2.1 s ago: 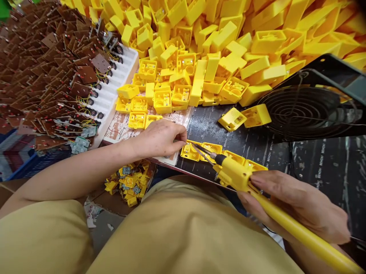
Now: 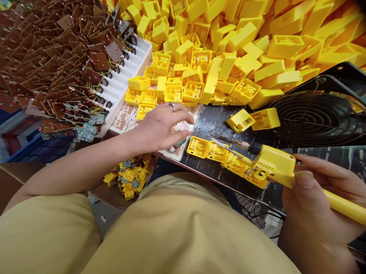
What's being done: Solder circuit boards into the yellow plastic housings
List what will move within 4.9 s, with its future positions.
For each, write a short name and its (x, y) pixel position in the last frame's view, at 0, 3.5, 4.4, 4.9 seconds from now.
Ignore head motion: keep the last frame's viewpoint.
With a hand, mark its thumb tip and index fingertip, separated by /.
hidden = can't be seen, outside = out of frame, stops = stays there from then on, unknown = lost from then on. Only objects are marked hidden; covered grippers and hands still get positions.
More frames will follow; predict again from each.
yellow soldering gun: (276, 166) hidden (246, 135) (254, 154)
brown circuit board with wired parts: (178, 137) (177, 112) hidden hidden
left hand: (189, 131)/(188, 126) (172, 107)/(174, 101) (204, 136)/(203, 138) (207, 140)/(206, 144)

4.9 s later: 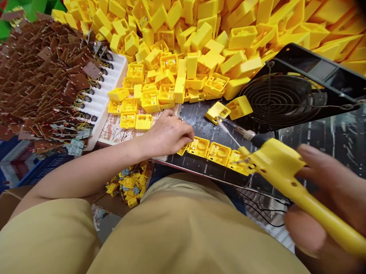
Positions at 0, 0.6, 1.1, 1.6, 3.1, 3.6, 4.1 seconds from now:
yellow soldering gun: (226, 144) (239, 169) (254, 171) hidden hidden (255, 177) (279, 152)
yellow plastic housing: (182, 149) (196, 147) (198, 146) (182, 145) hidden hidden (176, 151)
left hand: (187, 138)/(187, 142) (192, 134)/(191, 138) (192, 134)/(190, 138) (189, 132)/(190, 136) (183, 146)/(180, 151) (183, 146)/(180, 150) (186, 161)/(195, 139)

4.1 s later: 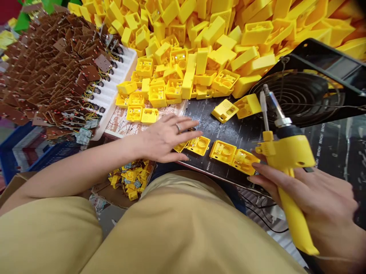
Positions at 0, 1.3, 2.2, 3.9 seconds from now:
yellow soldering gun: (288, 152) (235, 135) (244, 133) (230, 131)
yellow plastic housing: (198, 145) (204, 149) (191, 146) (191, 146)
yellow plastic housing: (150, 116) (162, 124) (191, 146) (178, 125)
left hand: (189, 156)/(201, 135) (167, 133)/(170, 117) (174, 146)/(201, 148) (93, 128)/(98, 120)
right hand: (245, 172)/(248, 161) (206, 156)/(209, 144) (214, 157)/(215, 141) (202, 154)/(207, 137)

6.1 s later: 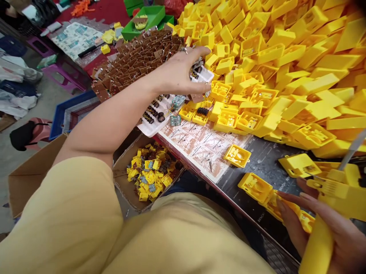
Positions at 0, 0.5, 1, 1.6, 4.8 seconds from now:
yellow soldering gun: hidden hidden hidden outside (291, 218)
brown circuit board with wired parts: hidden (181, 99) (221, 116) (262, 175) hidden
left hand: (201, 90)/(201, 67) (182, 97)/(175, 105) (223, 107)/(212, 113) (250, 171)/(245, 175) (225, 162)/(222, 162)

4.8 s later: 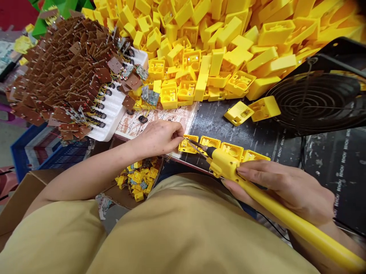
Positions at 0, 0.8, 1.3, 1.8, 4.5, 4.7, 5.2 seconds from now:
yellow soldering gun: (225, 164) (242, 164) (230, 172) (220, 174) hidden (294, 72) (275, 68)
brown circuit board with wired parts: (133, 82) (133, 82) (133, 82) (133, 82) (185, 93) (200, 107) (218, 112)
left hand: (179, 137)/(179, 138) (180, 138)/(180, 139) (175, 144)/(178, 145) (176, 145)/(179, 147) (169, 75)/(175, 83) (191, 77)/(193, 89) (180, 38)/(174, 57)
right hand: (222, 176)/(241, 177) (244, 182)/(258, 169) (237, 190)/(250, 190) (232, 192)/(231, 191) unknown

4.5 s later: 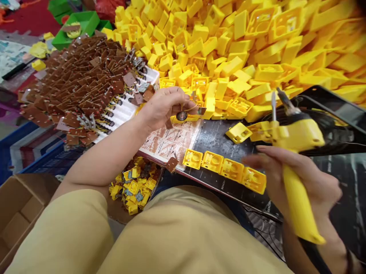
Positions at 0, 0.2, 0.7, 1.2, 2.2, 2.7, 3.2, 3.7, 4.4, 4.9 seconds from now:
yellow soldering gun: hidden (292, 108) (276, 102) (286, 105) outside (362, 189) (339, 202) (313, 198) (318, 198) (316, 209)
brown circuit board with wired parts: (194, 110) (208, 124) (224, 131) (231, 139) (266, 158) (248, 171) (246, 175) (241, 178) (189, 167) (188, 163)
left hand: (183, 95)/(188, 102) (203, 99)/(204, 109) (197, 68)/(190, 82) (219, 145)/(226, 129) (228, 161)/(242, 147) (236, 177)/(236, 171) (228, 188)/(249, 192) (234, 200)/(240, 204) (203, 158)/(203, 161) (204, 150)/(203, 151)

